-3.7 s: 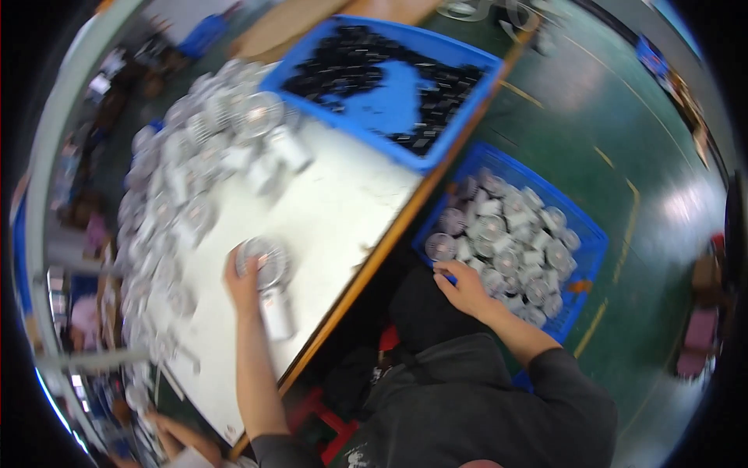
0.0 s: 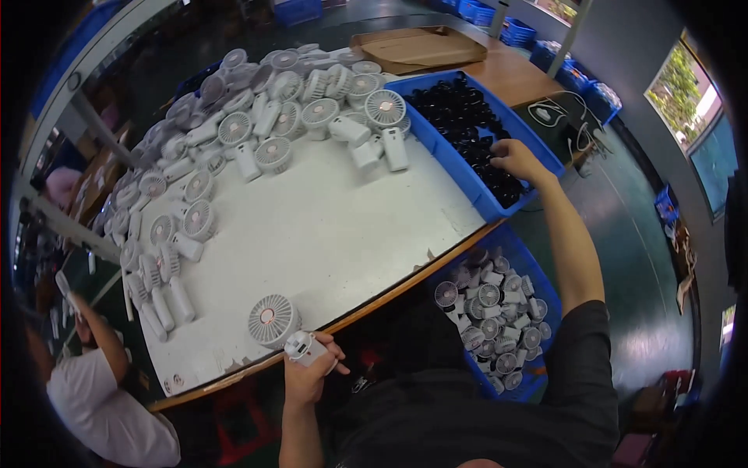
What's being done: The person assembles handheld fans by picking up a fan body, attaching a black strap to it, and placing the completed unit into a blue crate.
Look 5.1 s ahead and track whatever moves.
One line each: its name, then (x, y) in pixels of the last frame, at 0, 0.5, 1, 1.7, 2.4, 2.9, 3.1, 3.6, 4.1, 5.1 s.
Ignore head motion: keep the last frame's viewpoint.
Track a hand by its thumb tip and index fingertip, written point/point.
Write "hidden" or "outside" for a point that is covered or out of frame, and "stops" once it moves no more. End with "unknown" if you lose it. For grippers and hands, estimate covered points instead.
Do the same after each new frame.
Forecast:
white handheld fan: (286, 332) (297, 327) (310, 323) (344, 339) (338, 331) (496, 281) (504, 296) hidden hidden hidden
white handheld fan: (174, 278) (174, 278) (174, 278) (174, 278) (174, 278) (174, 278) (180, 254) (281, 323) (324, 316) (273, 333)
black strap: hidden hidden (456, 171) (346, 342) (359, 346) hidden hidden hidden hidden hidden
left hand: (333, 354)/(329, 339) (342, 352)/(338, 336) (351, 350)/(349, 335) (363, 363)/(384, 355) (355, 345)/(370, 320) (205, 282)/(168, 270) (195, 269)/(164, 263) (301, 327)/(289, 308) (321, 343)/(363, 303) (335, 355)/(336, 331)
right hand: (494, 164)/(494, 151) (486, 157)/(491, 150) (457, 191)/(459, 180) (368, 353)/(353, 335) (367, 364)/(354, 327) (483, 301)/(490, 291) (503, 306)/(509, 300) (375, 355)/(367, 323) (349, 357)/(355, 330) (497, 129)/(497, 127)

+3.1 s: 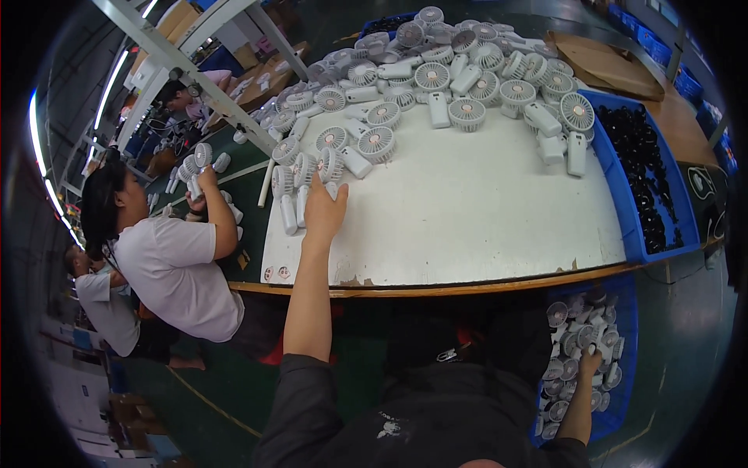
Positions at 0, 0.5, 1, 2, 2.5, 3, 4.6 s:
white handheld fan: (331, 170) (417, 263) (464, 272) (408, 269) (426, 264) (417, 273) (424, 272)
left hand: (339, 189)/(308, 173) (431, 276)/(424, 255) (451, 294)/(495, 277) (451, 313)/(460, 292) (471, 303)/(477, 283) (462, 307)/(468, 287) (468, 307)/(471, 290)
right hand: (582, 349)/(589, 347) (475, 332)/(483, 299) (460, 321)/(475, 300) (645, 171)/(645, 169) (650, 181)/(649, 170) (634, 181)/(633, 172) unknown

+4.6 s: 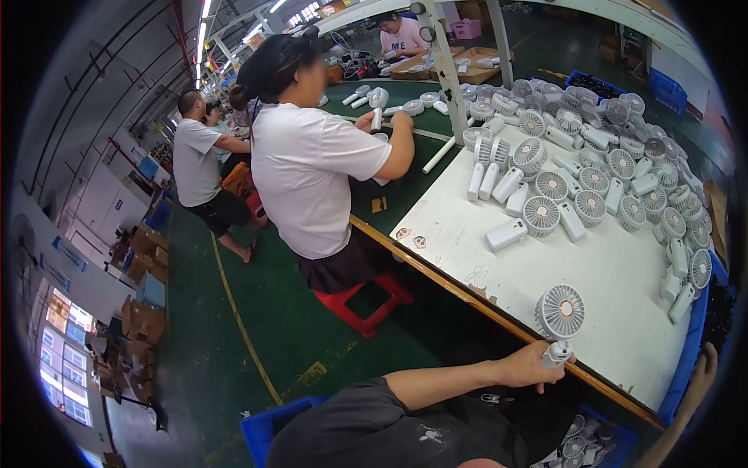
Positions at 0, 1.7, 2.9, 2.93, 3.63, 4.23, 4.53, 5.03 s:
white handheld fan: (559, 324) (563, 355) (588, 444) (595, 448) (582, 465) hidden hidden hidden
white handheld fan: hidden hidden (564, 238) (564, 238) (564, 238) (551, 243) (570, 357) (607, 358)
left hand: (563, 374)/(571, 363) (560, 357)/(576, 369) (541, 435)/(557, 422) (537, 437)/(556, 423) (527, 328)/(536, 310) (535, 283)/(531, 256) (556, 366)/(558, 333) (574, 383)/(593, 376)

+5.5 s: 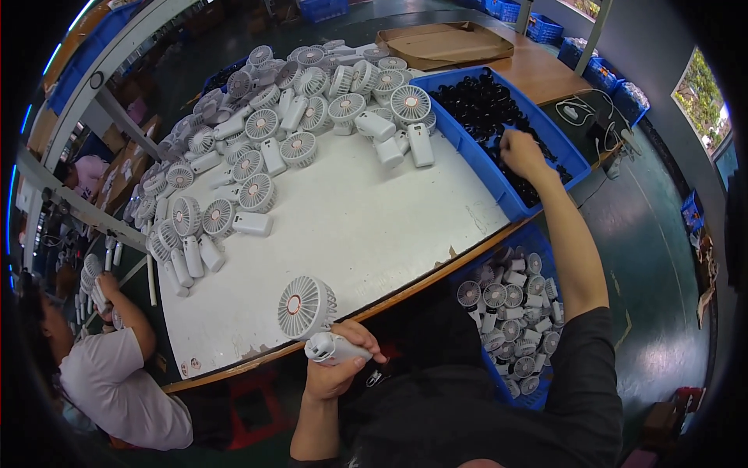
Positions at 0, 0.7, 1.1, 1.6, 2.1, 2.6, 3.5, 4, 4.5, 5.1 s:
white handheld fan: (316, 322) (310, 318) (334, 320) (450, 293) (519, 294) hidden hidden hidden hidden hidden
white handheld fan: (255, 204) (255, 204) (255, 204) (255, 204) (259, 203) (350, 280) (347, 302) (326, 296) (320, 296) (343, 306)
black strap: hidden (368, 329) (346, 333) hidden hidden hidden hidden hidden hidden hidden
black strap: hidden hidden hidden hidden hidden hidden hidden hidden (376, 308) (346, 314)
left hand: (365, 362)/(361, 342) (368, 337)/(361, 324) (341, 339)/(382, 331) (391, 292)/(346, 241) (279, 226)/(259, 215) (388, 338)/(371, 305) (387, 341)/(386, 322) (377, 325)/(374, 308) (366, 312)/(360, 296) (352, 322)/(385, 319)
right hand: (507, 151)/(506, 147) (378, 336)/(373, 327) (367, 347)/(344, 323) (437, 326)/(434, 295) (515, 302)/(525, 297) (391, 335)/(378, 320) (489, 148)/(482, 140) (495, 139)/(492, 122) (385, 318)/(366, 295) (369, 323)/(350, 302)

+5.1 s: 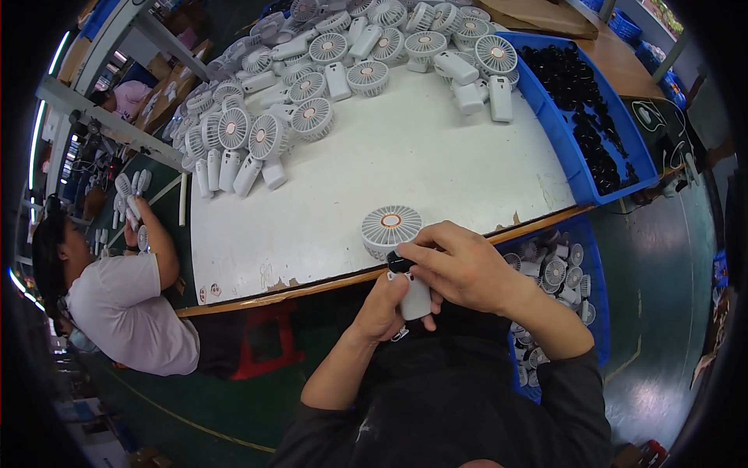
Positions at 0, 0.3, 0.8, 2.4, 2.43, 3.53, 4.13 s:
white handheld fan: (399, 252) (398, 248) (565, 271) hidden hidden hidden hidden
white handheld fan: (259, 147) (259, 147) (259, 147) (444, 243) (439, 242) (394, 239) (387, 238)
left hand: (404, 271)/(437, 274) (398, 257)/(431, 251) (319, 181)/(287, 152) (446, 289)/(469, 254) (454, 296)/(468, 259) (428, 284)/(430, 267) (429, 276)/(431, 254)
right hand: (421, 275)/(407, 249) (416, 297)/(414, 250) (537, 292)/(543, 282) (508, 214)/(509, 215) (531, 180)/(529, 188) (601, 110)/(597, 104) (451, 278)/(435, 263)

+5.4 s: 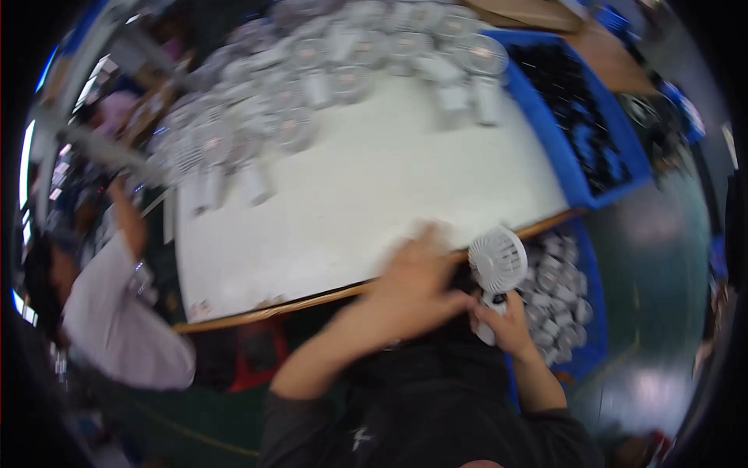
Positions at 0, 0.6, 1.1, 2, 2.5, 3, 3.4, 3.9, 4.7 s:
white handheld fan: (496, 276) (548, 275) hidden hidden hidden hidden hidden hidden hidden
white handheld fan: (249, 164) (238, 159) (407, 267) (363, 262) (351, 256) (364, 275) (359, 283) (545, 262) hidden
white handheld fan: hidden hidden (251, 172) (251, 172) (251, 172) (251, 172) (251, 172) (251, 172) (400, 278)
black strap: hidden hidden hidden hidden (452, 231) (396, 282) (382, 292) (536, 279) hidden
left hand: (461, 299)/(451, 250) (243, 179)/(220, 166) (397, 298)/(377, 257) (392, 317)/(393, 298) (416, 281)/(408, 265) (412, 311)/(413, 300) (366, 279)/(401, 265) (249, 194)/(232, 163) (388, 276)/(366, 245)
right hand: (476, 309)/(476, 302) (548, 271)/(559, 268) (399, 329)/(400, 294) (609, 157)/(608, 152) (474, 236)/(461, 227) (410, 297)/(407, 278) (392, 323)/(376, 282) (518, 281)/(526, 268) (407, 329)/(411, 295)

